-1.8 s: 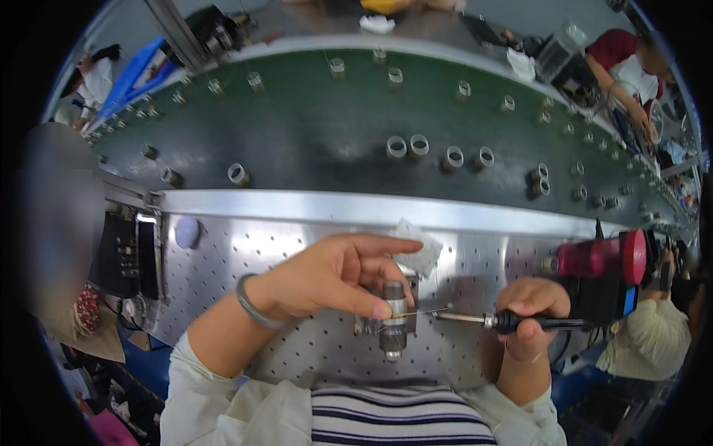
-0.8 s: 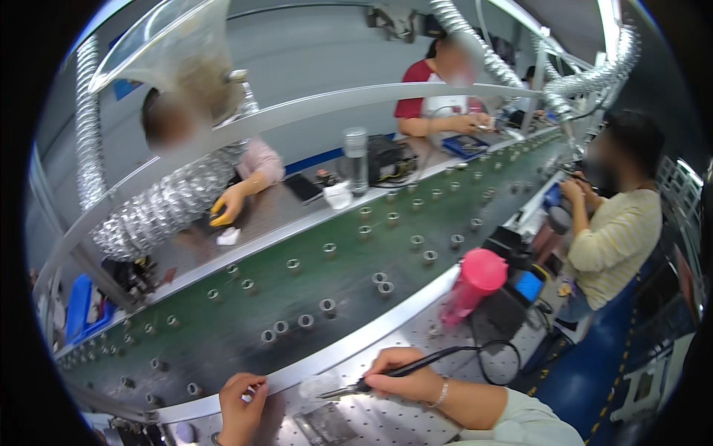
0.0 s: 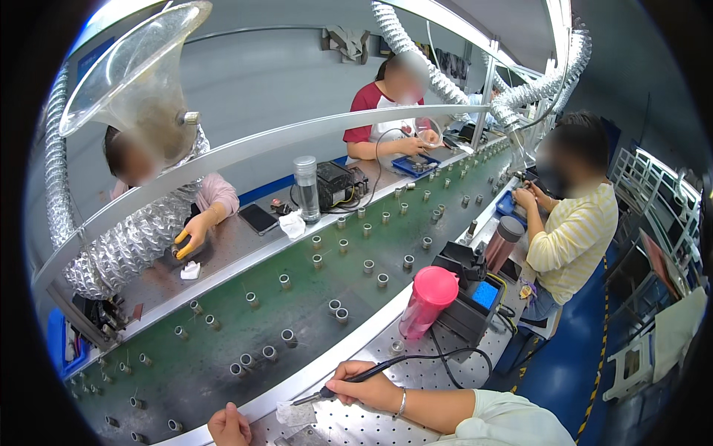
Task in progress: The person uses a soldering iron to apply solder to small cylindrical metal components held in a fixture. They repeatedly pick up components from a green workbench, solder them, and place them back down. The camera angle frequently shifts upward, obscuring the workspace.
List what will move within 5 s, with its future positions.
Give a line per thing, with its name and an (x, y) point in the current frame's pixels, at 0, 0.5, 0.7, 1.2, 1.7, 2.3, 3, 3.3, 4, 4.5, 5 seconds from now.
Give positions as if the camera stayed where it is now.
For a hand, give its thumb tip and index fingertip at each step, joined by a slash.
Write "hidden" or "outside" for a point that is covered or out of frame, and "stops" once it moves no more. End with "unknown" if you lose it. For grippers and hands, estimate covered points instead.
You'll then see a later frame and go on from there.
left hand: (229, 403)/(243, 426) (220, 401)/(241, 431) (213, 403)/(232, 434) (215, 403)/(230, 433) (220, 403)/(233, 432) (223, 408)/(235, 435) (220, 408)/(234, 436) (228, 410)/(239, 436) (229, 408)/(238, 433) (230, 409)/(248, 431) (232, 408)/(251, 428)

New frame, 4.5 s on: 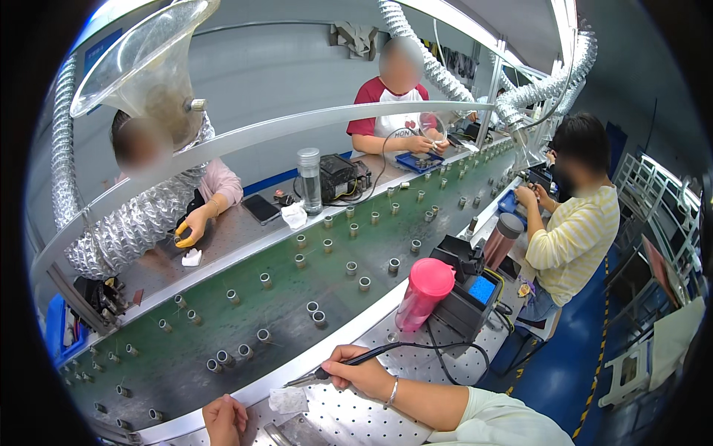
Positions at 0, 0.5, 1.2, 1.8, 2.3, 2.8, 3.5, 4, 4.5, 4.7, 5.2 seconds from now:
black soldering iron: (333, 368) (337, 368) (335, 366) (335, 367) (336, 366) (345, 357) (341, 360) (340, 362) (342, 366) (345, 376) (344, 417)
small metal cylinder with wire leads: (214, 366) (214, 366) (214, 366) (214, 366) (214, 366) (214, 366) (193, 391) (189, 395) (185, 400) stops
small metal cylinder with wire leads: (225, 358) (225, 358) (225, 358) (225, 358) (225, 358) (225, 358) (225, 358) (217, 364) (293, 409) (309, 426) (327, 441)
left hand: (223, 396)/(240, 418) (226, 395)/(244, 416) (229, 395)/(245, 417) (228, 397)/(244, 418) (230, 396)/(244, 415) (244, 401)/(245, 415) (203, 395)/(192, 385) (212, 372)/(201, 357) (264, 417)/(271, 402) (279, 433)/(281, 411) (287, 445)/(281, 429)
right hand: (325, 363)/(332, 371) (328, 363)/(334, 370) (327, 363)/(333, 369) (327, 364)/(334, 369) (326, 362)/(334, 370) (341, 350)/(348, 356) (338, 352)/(345, 357) (337, 355)/(344, 359) (342, 357)/(344, 361) (347, 368)/(347, 369) (348, 419)/(342, 407)

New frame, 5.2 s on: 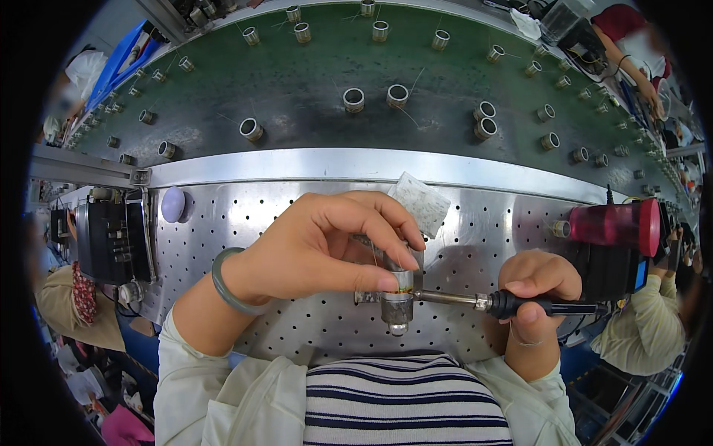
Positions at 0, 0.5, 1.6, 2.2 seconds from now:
left hand: (388, 291)/(407, 262) (385, 300)/(390, 282) (393, 286)/(428, 218) (388, 287)/(423, 211)
right hand: (515, 311)/(519, 288) (505, 318)/(515, 289) (496, 326)/(510, 297) (518, 309)/(523, 281)

